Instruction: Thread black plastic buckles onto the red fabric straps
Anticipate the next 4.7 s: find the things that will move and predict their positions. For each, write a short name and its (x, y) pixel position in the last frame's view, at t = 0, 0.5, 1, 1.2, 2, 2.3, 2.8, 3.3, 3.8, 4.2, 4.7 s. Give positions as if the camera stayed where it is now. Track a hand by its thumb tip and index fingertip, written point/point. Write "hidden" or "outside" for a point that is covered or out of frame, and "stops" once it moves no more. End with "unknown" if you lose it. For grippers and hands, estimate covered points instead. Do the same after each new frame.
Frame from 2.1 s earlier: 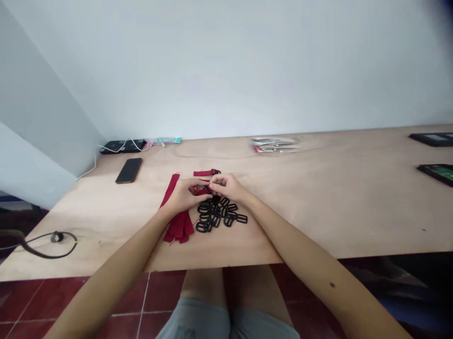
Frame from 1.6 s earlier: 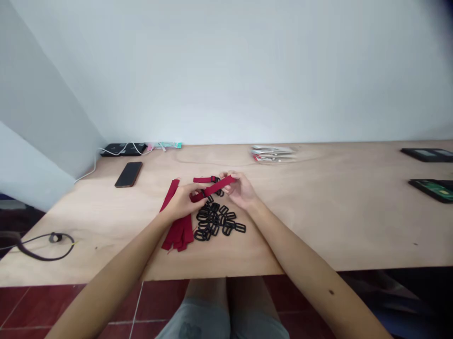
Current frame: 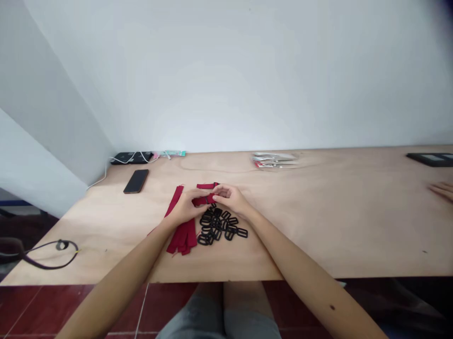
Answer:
red fabric strap: (200, 201) (202, 203) (196, 206) (216, 195) (205, 195) (202, 194) (203, 196) (202, 197) (202, 196) (202, 197) (198, 203)
black plastic buckle: hidden hidden hidden hidden hidden (211, 205) (214, 195) (212, 197) (211, 199) stops
left hand: (209, 204)/(212, 194) (212, 207)/(217, 195) (214, 205)/(222, 197) (207, 201)/(215, 192) (199, 196)/(204, 194) (200, 196)/(206, 193) (203, 198)/(210, 196) (205, 200)/(210, 202) (208, 201)/(211, 205) (207, 198)/(206, 204) (208, 207)/(211, 194)
right hand: (213, 197)/(212, 193) (213, 200)/(212, 190) (211, 199)/(214, 199) (213, 194)/(217, 197) (210, 200)/(212, 202) (205, 212)/(206, 206) (213, 195)/(211, 192) (212, 197)/(209, 193) (211, 199)/(208, 196) (211, 198)/(211, 199) (208, 202)/(211, 206)

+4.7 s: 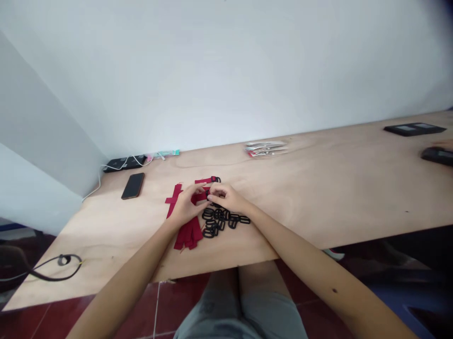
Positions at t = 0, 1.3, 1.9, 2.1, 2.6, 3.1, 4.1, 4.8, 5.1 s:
red fabric strap: (198, 198) (211, 190) (211, 194) (211, 195) (207, 197) (207, 196) (201, 194) (200, 197) (203, 192)
right hand: (208, 196)/(211, 199) (219, 184)/(218, 181) (211, 193)/(208, 189) (211, 195)/(208, 191) (209, 197)/(207, 190) (209, 195)/(206, 188) (209, 194)/(206, 187) (204, 199)/(212, 195) (214, 188)/(218, 191)

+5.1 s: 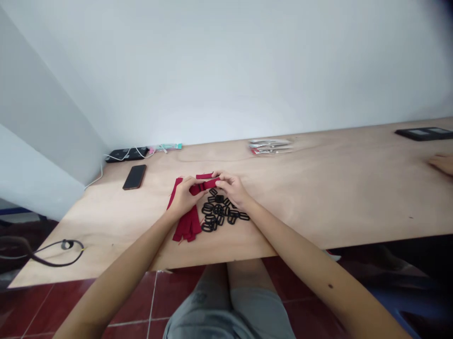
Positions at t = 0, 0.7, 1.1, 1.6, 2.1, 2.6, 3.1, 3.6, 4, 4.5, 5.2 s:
red fabric strap: (204, 186) (211, 185) (201, 189) (202, 191) (201, 190) (201, 188) (207, 185) (211, 174) (208, 183) (205, 186) (210, 179)
black plastic buckle: hidden hidden hidden hidden hidden (212, 185) (216, 185) (220, 173) (219, 180) hidden hidden
black plastic buckle: (202, 186) (205, 186) (209, 188) (211, 189) (212, 188) (215, 185) (223, 187) (226, 174) (225, 182) hidden hidden
red fabric strap: hidden hidden hidden hidden hidden hidden hidden hidden hidden (179, 199) (196, 186)
left hand: (207, 191)/(206, 183) (209, 191)/(209, 180) (212, 193)/(210, 182) (213, 195)/(211, 184) (212, 195)/(210, 182) (211, 189)/(204, 187) (203, 181)/(200, 189) (206, 171)/(205, 175) (207, 178)/(199, 173) (187, 198)/(187, 198) (200, 186)/(205, 181)
right hand: (215, 183)/(218, 186) (216, 180)/(215, 176) (210, 185)/(209, 183) (210, 189)/(210, 180) (211, 188)/(210, 179) (212, 184)/(210, 177) (211, 190)/(210, 181) (219, 178)/(221, 172) (218, 184)/(217, 180) (218, 183)/(216, 185) (214, 193)/(210, 195)

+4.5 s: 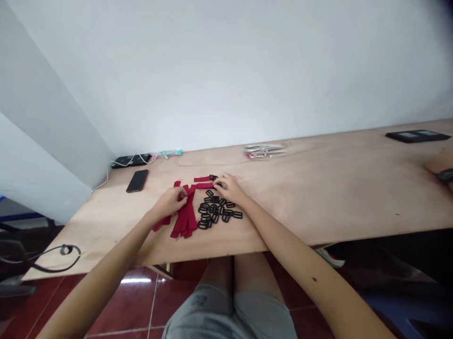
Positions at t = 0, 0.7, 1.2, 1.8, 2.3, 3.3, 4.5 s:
red fabric strap: (178, 200) (194, 187) (194, 188) (195, 188) (195, 188) (193, 186) (197, 189)
black plastic buckle: (210, 193) (210, 193) (210, 193) (212, 193) (211, 194) (209, 192) (206, 184)
left hand: (185, 199)/(186, 199) (198, 188)/(203, 183) (201, 188)/(202, 184) (201, 188)/(202, 184) (201, 188)/(202, 184) (195, 184)/(201, 178) (205, 189)/(207, 183)
right hand: (215, 185)/(213, 187) (210, 194)/(208, 196) (210, 194)/(207, 197) (214, 196)/(210, 194) (216, 197)/(210, 196) (211, 195)/(208, 193) (207, 186)/(209, 187)

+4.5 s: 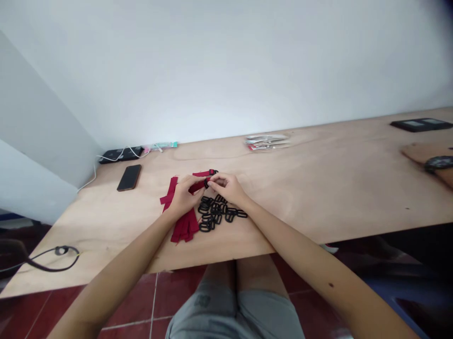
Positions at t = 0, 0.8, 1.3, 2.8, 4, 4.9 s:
red fabric strap: (196, 187) (213, 180) (207, 183) (202, 192) (201, 192) (194, 189)
left hand: (204, 187)/(207, 180) (206, 192)/(206, 186) (206, 190)/(204, 185) (211, 195)/(212, 187) (203, 198)/(207, 188) (202, 188)/(204, 189)
right hand: (207, 183)/(209, 184) (226, 168)/(228, 172) (213, 178)/(210, 174) (209, 194)/(214, 186) (209, 186)/(209, 184) (246, 207)/(243, 204)

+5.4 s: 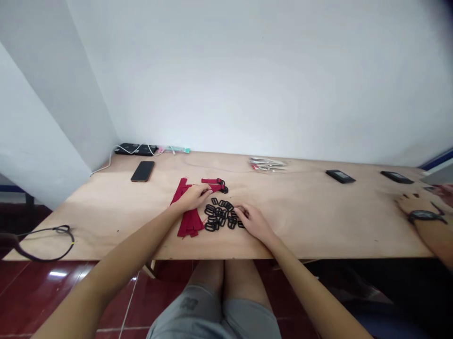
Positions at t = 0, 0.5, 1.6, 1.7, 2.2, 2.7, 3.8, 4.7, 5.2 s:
red fabric strap: (204, 191) (204, 191) (203, 189) (203, 189) (204, 188) (206, 187) (221, 186) (215, 189) (212, 189)
black plastic buckle: hidden hidden (212, 206) (212, 206) (222, 181) (221, 185) (209, 191) (212, 188) (216, 189)
left hand: (212, 191)/(211, 195) (210, 190)/(211, 194) (212, 186)/(213, 190) (211, 186)/(212, 190) (212, 186)/(212, 191) (213, 187)/(215, 190) (213, 196)/(212, 189) (216, 194)/(214, 185) (218, 195)/(216, 186)
right hand: (236, 209)/(232, 210) (212, 210)/(210, 206) (211, 209)/(204, 205) (211, 208)/(205, 208) (223, 177)/(221, 176) (223, 184)/(221, 180) (236, 175)/(237, 180) (218, 188)/(216, 186) (218, 187)/(217, 187)

